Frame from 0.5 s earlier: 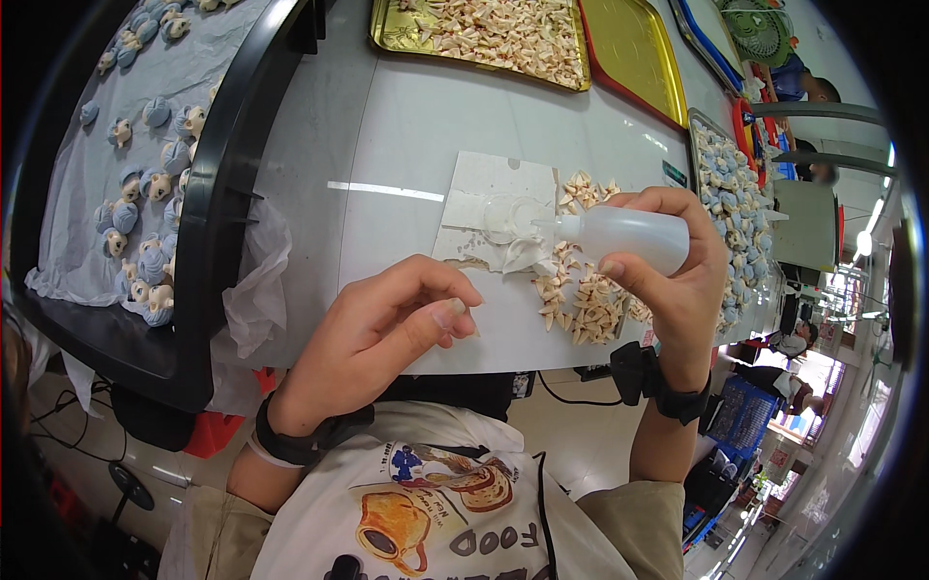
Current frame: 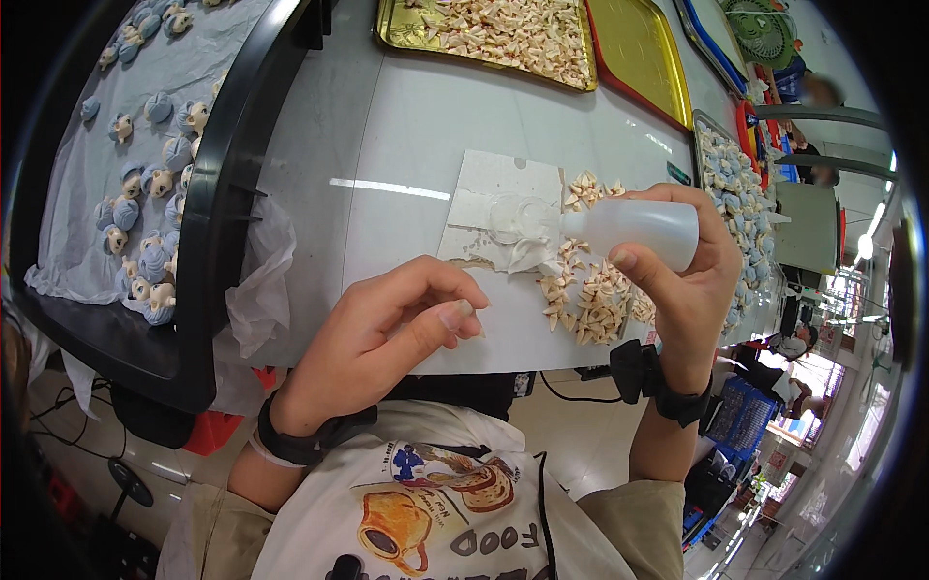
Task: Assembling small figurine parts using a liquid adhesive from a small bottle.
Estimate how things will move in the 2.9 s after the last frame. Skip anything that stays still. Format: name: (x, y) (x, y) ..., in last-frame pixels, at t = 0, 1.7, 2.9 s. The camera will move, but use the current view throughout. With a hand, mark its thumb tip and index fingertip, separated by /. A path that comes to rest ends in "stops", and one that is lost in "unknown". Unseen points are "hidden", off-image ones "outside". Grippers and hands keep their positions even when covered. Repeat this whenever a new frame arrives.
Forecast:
translucent plastic glue bottle: (636, 231) (623, 150) (622, 148)
right hand: (608, 251)/(640, 198) (630, 166)/(646, 125) (632, 323)/(632, 301)

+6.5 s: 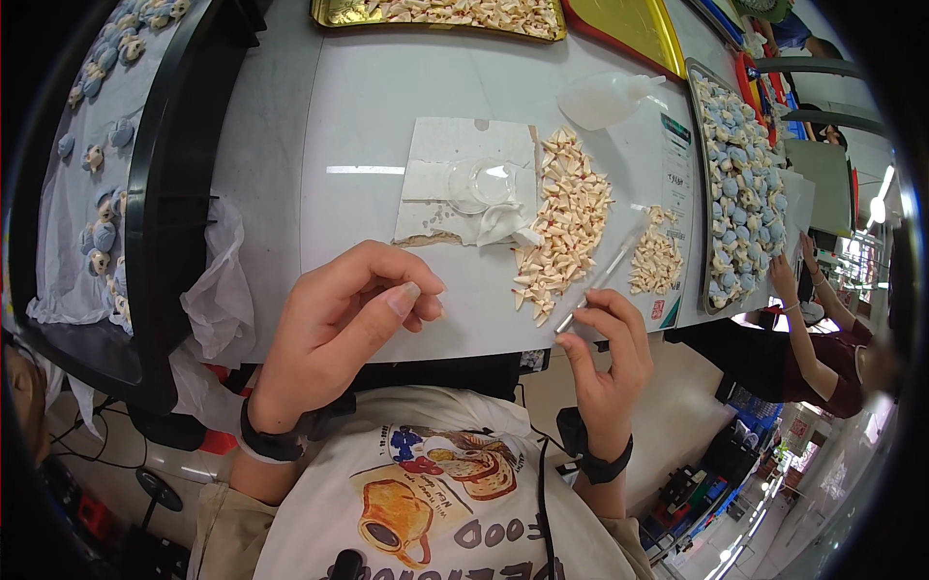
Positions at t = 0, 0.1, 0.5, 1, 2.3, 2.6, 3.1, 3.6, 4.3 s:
metal tweezers: (601, 278) (597, 295) (586, 308) (543, 308) (612, 239) (601, 232) (608, 237) stops
right hand: (566, 336)/(584, 314) (568, 344)/(582, 323) (554, 354)/(556, 334) (503, 345)/(505, 325) (596, 307)/(599, 296) (599, 304)/(598, 290) (627, 297)/(627, 282) (668, 266)/(671, 249) (689, 251)/(686, 239)

